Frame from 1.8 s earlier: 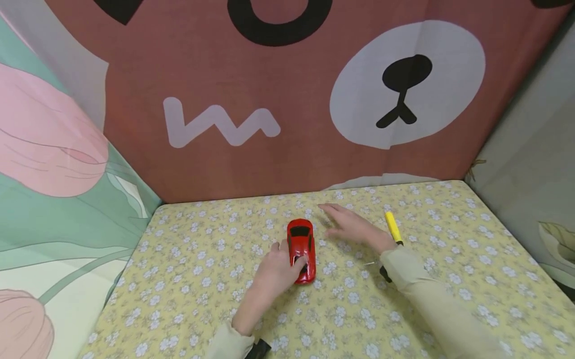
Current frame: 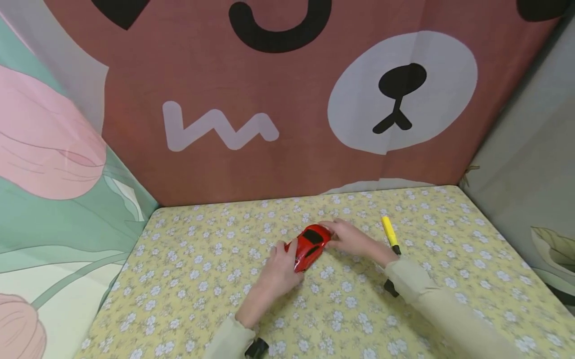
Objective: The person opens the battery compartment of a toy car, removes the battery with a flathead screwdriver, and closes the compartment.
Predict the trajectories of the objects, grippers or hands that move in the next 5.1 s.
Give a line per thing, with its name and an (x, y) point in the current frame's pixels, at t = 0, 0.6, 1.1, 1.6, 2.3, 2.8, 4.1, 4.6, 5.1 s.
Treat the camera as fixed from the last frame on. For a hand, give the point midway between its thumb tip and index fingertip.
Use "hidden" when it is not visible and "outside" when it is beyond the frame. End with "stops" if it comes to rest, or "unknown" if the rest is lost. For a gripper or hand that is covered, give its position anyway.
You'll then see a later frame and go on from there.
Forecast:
red toy car: (307, 248) (317, 249) (317, 247) (315, 248) (314, 240) (314, 229) stops
left hand: (301, 257) (306, 254) (308, 251) (303, 249) (300, 238) (297, 226) (295, 220) (295, 221) (294, 216)
right hand: (323, 236) (338, 248) (338, 245) (332, 245) (332, 236) (334, 224) (337, 220) stops

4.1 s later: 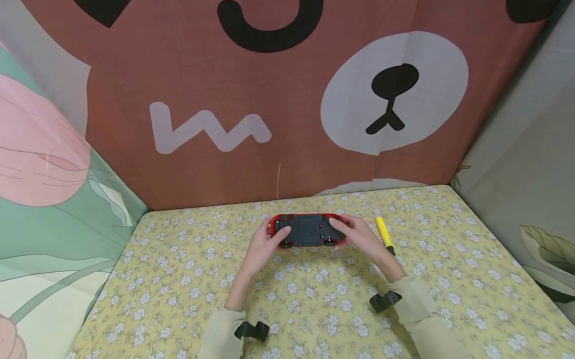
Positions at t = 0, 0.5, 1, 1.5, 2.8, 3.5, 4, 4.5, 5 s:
right hand: (331, 222) (332, 222) (333, 220) (335, 218) (335, 216) (339, 215) (337, 220) (326, 233) (325, 237)

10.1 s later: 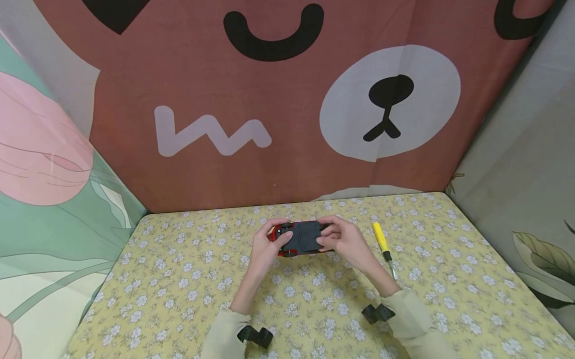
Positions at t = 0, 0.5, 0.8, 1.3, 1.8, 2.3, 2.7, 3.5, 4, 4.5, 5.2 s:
black battery cover: (309, 235) (317, 232) (323, 227) (335, 223) (342, 221) (346, 218) (349, 217) (352, 219) (351, 224) (350, 227) (350, 230)
right hand: (319, 230) (327, 226) (334, 220) (346, 214) (354, 212) (359, 210) (362, 210) (363, 211) (360, 216) (359, 219) (358, 224)

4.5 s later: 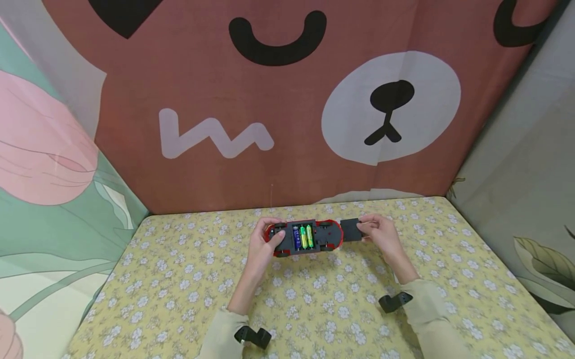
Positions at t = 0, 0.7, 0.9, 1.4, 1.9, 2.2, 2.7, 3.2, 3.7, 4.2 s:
black battery cover: (351, 230) (351, 233) (351, 235) (353, 236) (353, 238) (354, 239) (353, 241) stops
right hand: (360, 222) (360, 227) (359, 228) (361, 231) (362, 232) (363, 233) (362, 238) (365, 238) (379, 231) (385, 233)

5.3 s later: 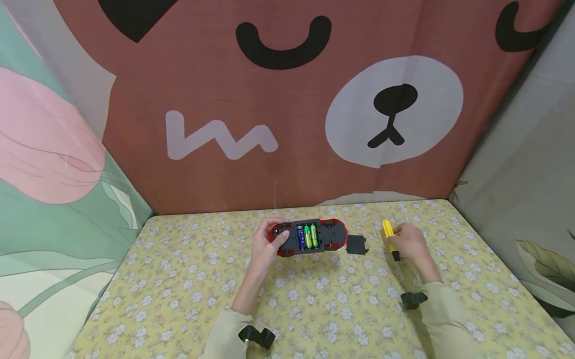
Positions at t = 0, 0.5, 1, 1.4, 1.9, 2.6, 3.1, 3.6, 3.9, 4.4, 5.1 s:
yellow-handled screwdriver: (392, 240) (392, 211) (379, 191) (359, 193) (332, 202) (320, 204) (314, 207) (321, 201) (326, 199) (333, 200) (328, 198)
right hand: (394, 240) (395, 206) (384, 182) (363, 187) (337, 197) (321, 201) (316, 203) (322, 196) (328, 193) (337, 193) (332, 192)

